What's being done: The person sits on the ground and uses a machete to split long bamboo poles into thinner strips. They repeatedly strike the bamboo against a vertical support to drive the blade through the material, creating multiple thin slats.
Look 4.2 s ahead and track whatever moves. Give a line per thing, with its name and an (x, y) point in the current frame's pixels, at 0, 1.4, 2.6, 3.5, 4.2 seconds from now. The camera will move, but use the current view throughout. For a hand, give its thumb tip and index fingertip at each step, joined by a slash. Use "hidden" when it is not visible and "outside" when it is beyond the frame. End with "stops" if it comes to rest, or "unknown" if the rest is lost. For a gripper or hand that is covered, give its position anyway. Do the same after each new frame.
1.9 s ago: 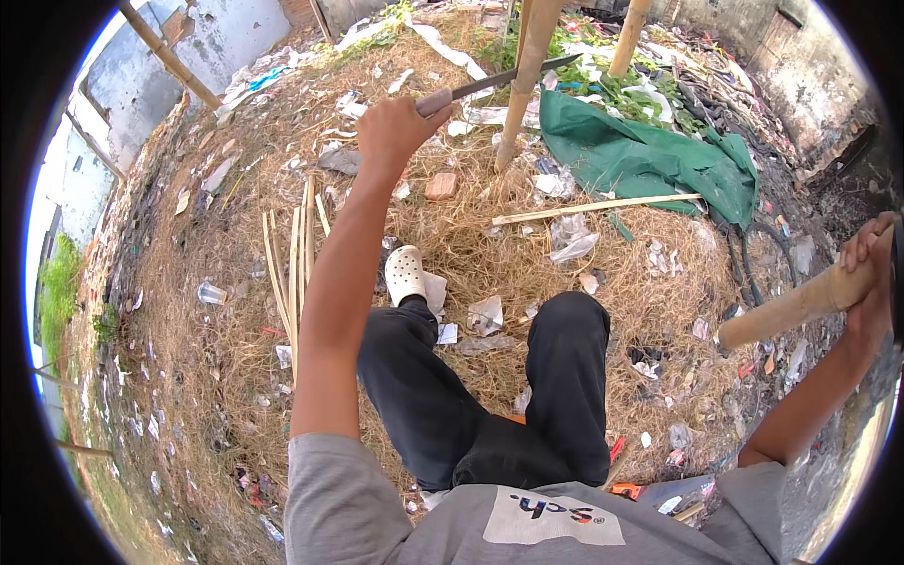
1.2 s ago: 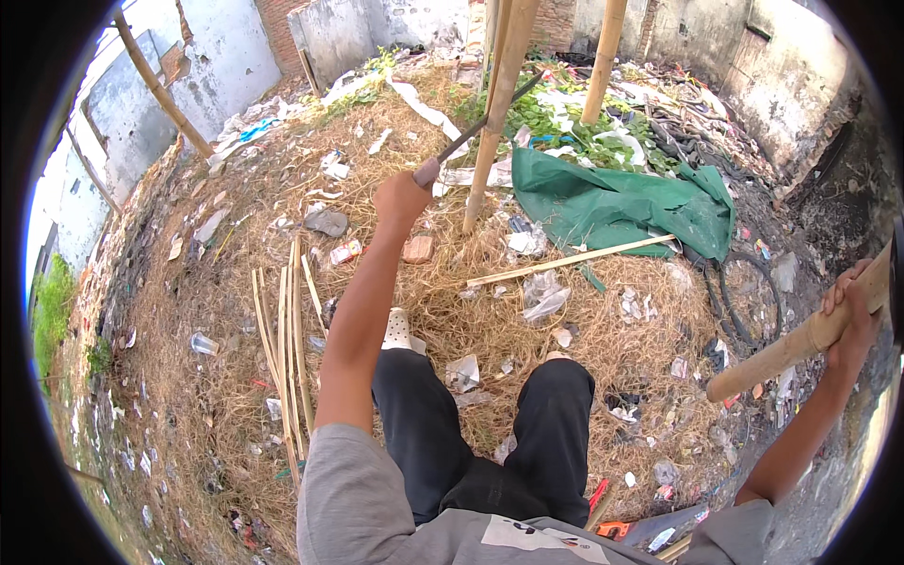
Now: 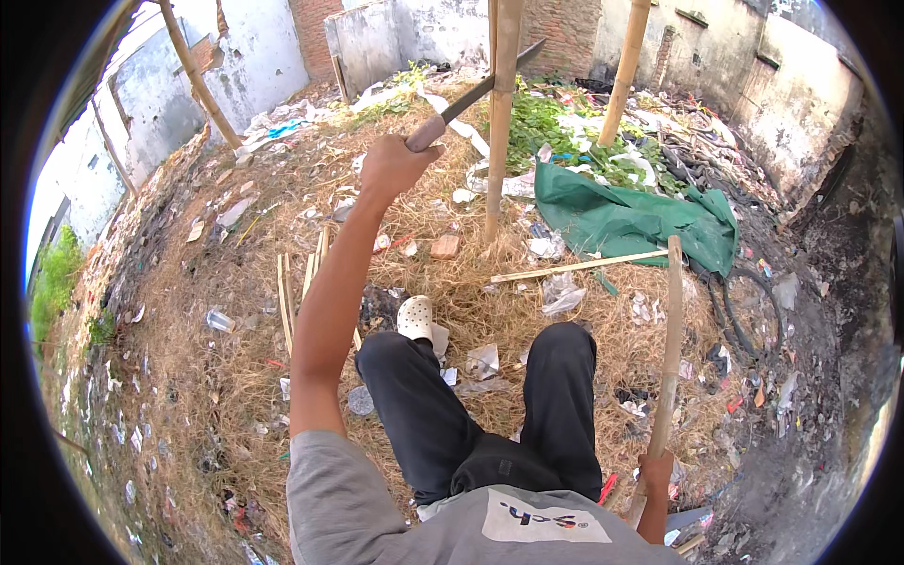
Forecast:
machete: (470, 97) (519, 171) (493, 186) (492, 216) (490, 225)
long split bamboo pole: (503, 85) (558, 126) (524, 159) (534, 174) (529, 178)
short bamboo stick: (670, 374) (868, 317) (840, 363) (635, 321) (651, 315)
left hand: (440, 154)/(413, 168) (442, 209)/(430, 206) (403, 228)/(393, 225) (424, 247)/(413, 243) (440, 260)/(429, 257)
right hand: (642, 456)/(649, 457) (822, 347)/(831, 329) (804, 355)/(817, 328) (656, 418)/(664, 402) (674, 415)/(681, 394)

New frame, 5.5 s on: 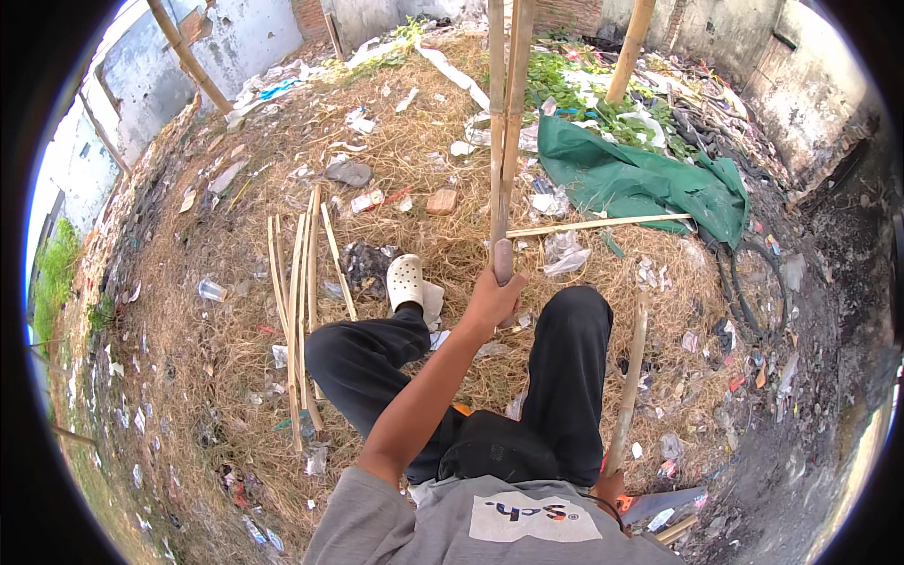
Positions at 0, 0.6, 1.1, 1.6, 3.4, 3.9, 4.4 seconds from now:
machete: (503, 246) (519, 247) (534, 247) (506, 266) (502, 283) (502, 283) (490, 256)
long split bamboo pole: (507, 99) (535, 93) (565, 123) (530, 120) hidden hidden hidden
short bamboo stick: (630, 388) (619, 317) stops
left hand: (527, 275)/(517, 279) (510, 273)/(507, 275) outside outside unknown
right hand: (600, 470)/(613, 471) (524, 294)/(532, 287) (519, 302)/(528, 305) (478, 313)/(490, 308) unknown

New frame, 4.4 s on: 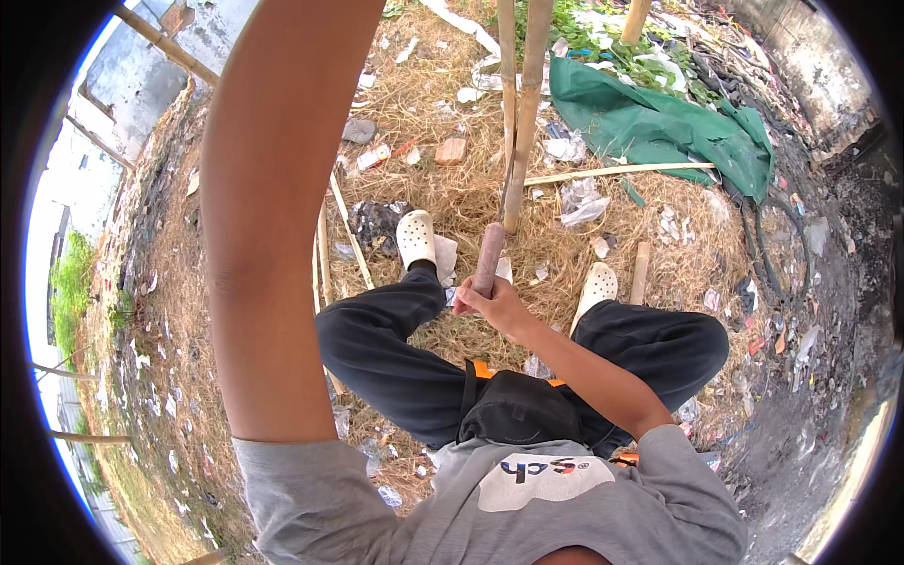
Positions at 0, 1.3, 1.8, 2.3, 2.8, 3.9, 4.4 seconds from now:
machete: (500, 215) (374, 106) (341, 129) (346, 124) (419, 122) (493, 156) (507, 132)
long split bamboo pole: hidden (369, 36) (293, 98) (308, 79) (406, 49) (503, 63) (543, 45)
short bamboo stick: (640, 280) (640, 280) (640, 280) (640, 280) (640, 280) (640, 280) (762, 335)
reddish brick piece: (451, 150) (451, 150) (453, 154) (484, 178) (517, 236) stops
right hand: (459, 290)/(461, 292) (513, 198)/(520, 184) (457, 172)/(463, 142) (482, 204)/(503, 167) (551, 249)/(563, 210) (645, 419)/(651, 418) (731, 395)/(739, 391)

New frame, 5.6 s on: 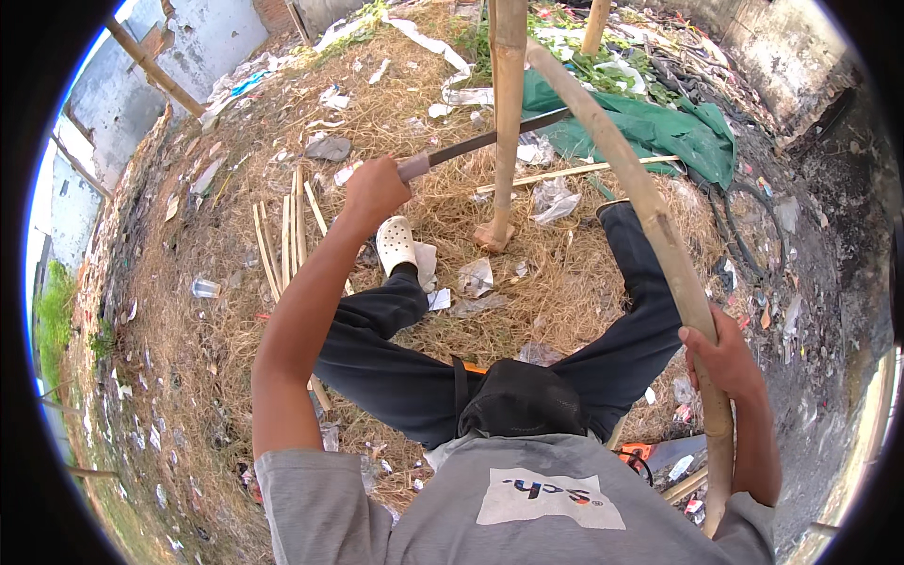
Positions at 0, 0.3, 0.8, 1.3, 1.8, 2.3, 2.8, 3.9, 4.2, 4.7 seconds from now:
machete: (466, 147) (441, 149) (487, 156) (492, 164) (471, 175) (485, 177) (478, 178) (482, 186) (480, 176) (469, 189)
long split bamboo pole: (508, 71) (459, 84) (530, 88) (539, 91) (505, 91) (514, 92) (508, 100) (570, 95) (553, 89) (491, 89)
short bamboo stick: (671, 254) (833, 233) (851, 258) (736, 220) (638, 266) (620, 270) (736, 207) (658, 251) (668, 226) (630, 244)
left hand: (401, 183)/(394, 180) (386, 199)/(378, 196) (430, 194)/(421, 189) (437, 206)/(426, 199) (423, 213)/(412, 208) (428, 215)/(418, 210) (431, 220)/(422, 214) (431, 224)/(422, 217) (428, 209)/(419, 203) (413, 226)/(405, 220)
right hand: (691, 326)/(696, 318) (807, 226)/(802, 238) (822, 224)/(817, 236) (736, 292)/(745, 281) (654, 317)/(663, 299) (637, 294)/(652, 279) (699, 249)/(707, 242) (658, 322)/(667, 309) (663, 317)/(673, 305) (638, 328)/(646, 318)

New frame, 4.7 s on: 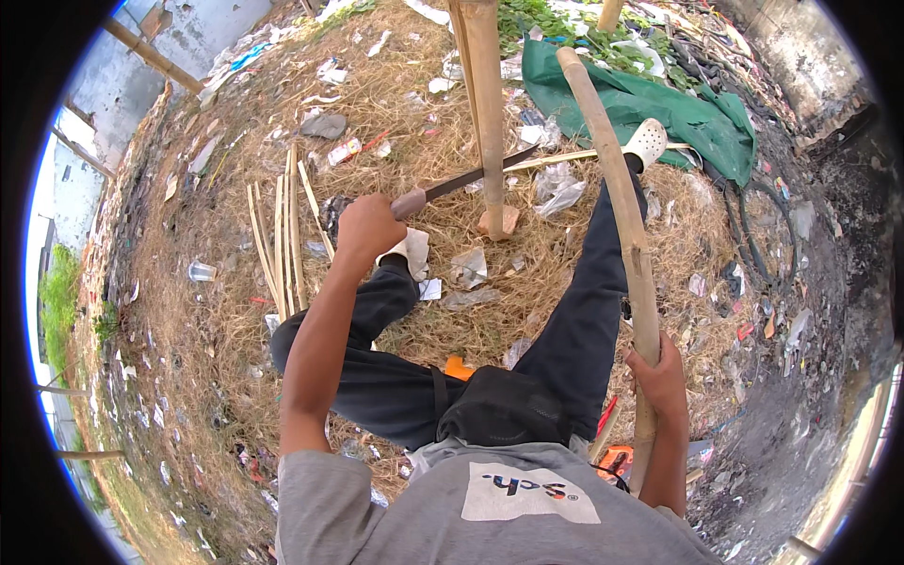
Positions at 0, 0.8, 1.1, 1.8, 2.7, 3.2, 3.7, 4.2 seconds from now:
machete: (456, 182) (446, 170) (459, 196) (454, 175) (469, 168) (468, 169) (473, 179) (479, 178)
long split bamboo pole: (483, 71) (464, 64) (485, 67) (457, 60) (496, 61) (492, 59) (502, 64) (508, 76)
short bamboo stick: (634, 247) (615, 263) (623, 241) (750, 209) (781, 174) (669, 197) (595, 255) (607, 234)
left hand: (395, 224)/(388, 217) (388, 217)/(381, 214) (407, 238)/(400, 234) (416, 223)/(407, 216) (419, 205)/(411, 202) (421, 207)/(413, 203) (427, 212)/(420, 208) (430, 218)/(425, 213)
right hand: (630, 349)/(641, 336) (613, 361)/(627, 347) (622, 337)/(636, 327) (730, 302)/(744, 288) (728, 237)/(736, 228) (679, 286)/(678, 266) (604, 316)/(612, 306) (605, 308)/(615, 299)

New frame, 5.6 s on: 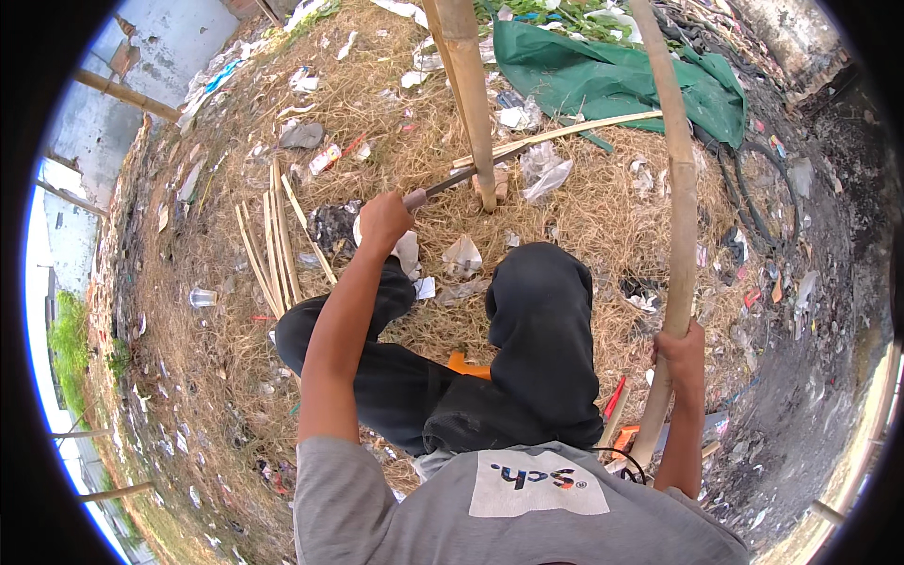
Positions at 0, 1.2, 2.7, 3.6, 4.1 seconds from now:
machete: (459, 177) (453, 172) (451, 176) (450, 177) (440, 181)
long split bamboo pole: (463, 59) (453, 68) (455, 76) (463, 86) (418, 92)
short bamboo stick: (684, 226) (632, 213) (673, 166) (649, 192) (600, 188)
right hand: (659, 335)/(664, 329) (627, 366)/(634, 360) (634, 249)/(643, 237) (650, 264)/(652, 252) (620, 254)/(624, 243)

